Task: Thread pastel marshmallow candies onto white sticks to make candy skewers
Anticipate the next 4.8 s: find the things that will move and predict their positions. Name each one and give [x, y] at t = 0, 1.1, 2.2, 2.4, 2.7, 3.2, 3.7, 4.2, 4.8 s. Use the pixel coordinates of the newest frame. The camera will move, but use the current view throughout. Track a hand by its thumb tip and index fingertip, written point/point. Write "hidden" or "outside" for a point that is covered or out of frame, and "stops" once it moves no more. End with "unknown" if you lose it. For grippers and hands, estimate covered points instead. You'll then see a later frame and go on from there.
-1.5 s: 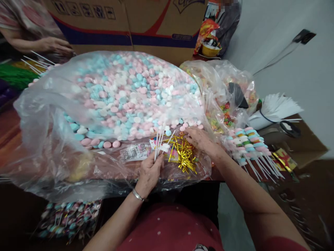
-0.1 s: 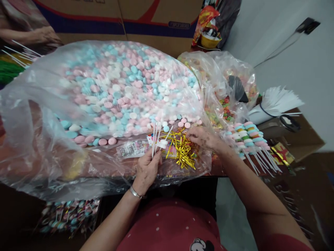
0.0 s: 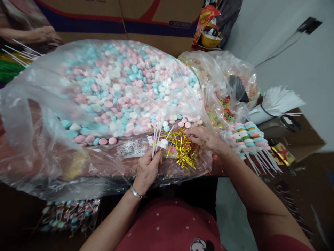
bunch of white sticks: [156, 142] [167, 144] [167, 143] [167, 142] [167, 142] [151, 141] [152, 141] [153, 141] [162, 139]
white candy skewer stick: [164, 143] [170, 146] [169, 146] [170, 146] [170, 146] [160, 142] [161, 141] [162, 142] [166, 143]
orange gummy candy: hidden [187, 129] [181, 133] [181, 133] [180, 134] [162, 137] [163, 138] [164, 138] [169, 139]
blue marshmallow: [166, 128] [166, 128] [166, 128] [166, 128] [166, 128] [166, 127] [181, 119] [181, 124] [180, 123]
left hand: [160, 152]/[162, 156] [166, 154]/[168, 160] [165, 154]/[166, 162] [165, 153]/[165, 163] [165, 154]/[164, 163] [157, 151]/[159, 158] [159, 151]/[162, 156] [159, 151]/[161, 159] [162, 152]/[166, 157]
right hand: [189, 138]/[188, 141] [186, 131]/[185, 127] [182, 134]/[180, 131] [183, 133]/[181, 131] [185, 137]/[176, 135] [167, 129]/[166, 128] [184, 121]/[180, 120] [183, 126]/[178, 125] [178, 126]/[179, 123]

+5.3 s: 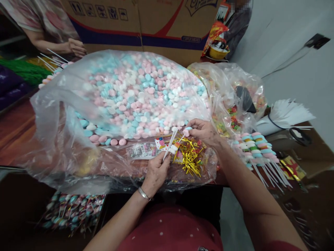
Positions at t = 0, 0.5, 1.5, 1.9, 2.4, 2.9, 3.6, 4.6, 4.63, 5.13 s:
bunch of white sticks: [170, 144] [169, 145] [165, 145] [163, 145] [164, 144] [165, 144] [175, 147] [173, 146] [173, 146] [163, 145]
blue marshmallow: [189, 129] [184, 131] [178, 137] [176, 139] [176, 139] [178, 139] [184, 143] [182, 143] [182, 143] [175, 138]
pink marshmallow: [186, 132] [182, 134] [176, 140] [173, 142] [174, 142] [175, 142] [182, 146] [180, 145] [180, 145] [173, 141]
yellow gummy candy: hidden hidden hidden hidden hidden [190, 135] [190, 135] [184, 140] [184, 140] [177, 134]
left hand: [170, 156]/[173, 160] [169, 157]/[172, 162] [167, 157]/[167, 165] [167, 156]/[168, 162] [167, 157]/[168, 164] [168, 157]/[168, 164] [172, 159]/[175, 162] [172, 158]/[173, 162] [172, 158]/[173, 163] [167, 156]/[168, 163]
right hand: [186, 133]/[186, 129] [184, 134]/[179, 130] [174, 144]/[167, 138] [194, 138]/[191, 140] [196, 143]/[196, 147] [192, 137]/[190, 141] [191, 135]/[190, 134] [186, 144]/[181, 140] [186, 144]/[180, 141] [193, 130]/[191, 132]

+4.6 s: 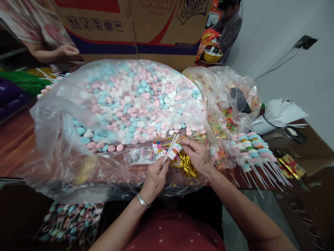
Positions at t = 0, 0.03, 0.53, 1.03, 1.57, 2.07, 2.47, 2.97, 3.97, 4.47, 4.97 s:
bunch of white sticks: [170, 149] [170, 149] [159, 149] [158, 148] [157, 148] [157, 148] [157, 148] [158, 148] [164, 147] [164, 146] [161, 147]
white candy skewer stick: [175, 151] [175, 151] [168, 148] [168, 147] [168, 147] [168, 147] [168, 147] [168, 147] [172, 148] stops
orange gummy candy: [175, 151] [175, 151] [168, 148] [168, 148] [167, 148] [167, 148] [167, 148] [168, 148] stops
blue marshmallow: [178, 146] [178, 146] [172, 141] [171, 141] [171, 141] [171, 141] [171, 141] [171, 141] [176, 143] [175, 143] [173, 142]
pink marshmallow: [177, 148] [177, 148] [170, 144] [169, 144] [169, 144] [169, 144] [169, 144] [169, 144] stops
yellow gummy candy: [180, 143] [180, 143] [173, 138] [172, 137] [172, 137] [172, 137] [172, 137] [173, 137] [178, 140] [177, 140] [175, 140]
left hand: [169, 162]/[171, 166] [169, 162]/[171, 167] [164, 159]/[165, 167] stops
right hand: [182, 146]/[177, 143] [182, 147]/[176, 144] [190, 133]/[187, 134] [181, 133]/[176, 133] [177, 131]/[173, 130] [181, 132]/[177, 128] [181, 132]/[179, 131] [180, 135]/[178, 134] [183, 132]/[181, 131] [180, 134]/[178, 130] [181, 130]/[178, 126]

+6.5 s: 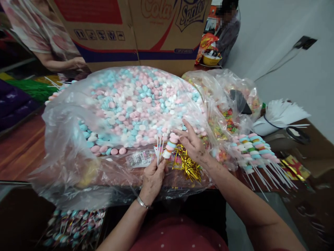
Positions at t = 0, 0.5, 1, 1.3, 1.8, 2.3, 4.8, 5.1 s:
white candy skewer stick: [171, 146] [174, 150] [283, 136] [265, 146] hidden hidden hidden hidden
pink marshmallow: [173, 140] [178, 144] [282, 134] hidden hidden hidden hidden hidden
pink marshmallow: [174, 136] [180, 141] [280, 130] hidden hidden hidden hidden hidden
left hand: [165, 160]/[166, 167] [169, 165]/[168, 168] [169, 163]/[167, 163] [169, 162]/[166, 163] [162, 158]/[162, 160] [162, 157]/[162, 162] [163, 159]/[165, 165] [163, 159]/[164, 166]
right hand: [178, 139]/[177, 122] [174, 151]/[178, 132] [276, 138]/[276, 130] [271, 146]/[266, 145] [210, 133]/[204, 130] [183, 114]/[181, 105] [180, 132]/[179, 135] [181, 142]/[182, 146]

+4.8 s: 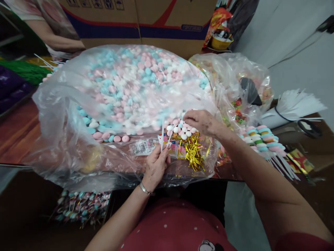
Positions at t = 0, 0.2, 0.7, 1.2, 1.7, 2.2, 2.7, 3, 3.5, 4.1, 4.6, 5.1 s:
bunch of white sticks: [162, 136] [162, 136] [166, 139] [167, 140] [169, 140] [170, 140] [176, 140] [175, 140] [177, 139] [174, 142] [170, 141] [170, 139]
white candy skewer stick: [169, 139] [169, 140] [172, 141] [173, 141] [175, 142] [176, 141] [182, 140] [181, 141] [181, 141] [179, 142] [173, 145] [175, 142]
white marshmallow: hidden hidden [190, 123] [188, 132] [187, 134] [189, 126] [193, 126] [192, 127] [190, 129] [187, 131] [172, 146] [174, 143]
right hand: [186, 121]/[184, 125] [187, 132]/[187, 136] [192, 127]/[188, 124] [190, 133]/[187, 133] [188, 135]/[185, 136] [188, 135]/[184, 133] [193, 126]/[195, 124] [192, 126]/[193, 125] [191, 128]/[191, 126] [190, 134]/[184, 129] [178, 146]/[169, 139] [211, 143]/[209, 139]

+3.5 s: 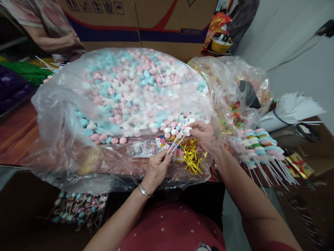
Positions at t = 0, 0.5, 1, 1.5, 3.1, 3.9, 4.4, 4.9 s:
bunch of white sticks: [174, 142] [171, 144] [167, 143] [167, 141] [167, 143] stops
white candy skewer stick: [178, 143] [176, 144] [170, 147] stops
white marshmallow: [187, 131] [184, 134] [169, 149] [171, 146] stops
left hand: [172, 154]/[173, 161] [171, 154]/[171, 163] [169, 155]/[169, 162] [168, 154]/[167, 165] [168, 155]/[168, 163] [168, 155]/[169, 159] stops
right hand: [188, 130]/[189, 129] [187, 136]/[181, 131] [174, 149]/[167, 142] [209, 145]/[207, 141] [209, 147]/[207, 145] [206, 145]/[204, 145] [204, 143]/[200, 142] [203, 145]/[200, 147]

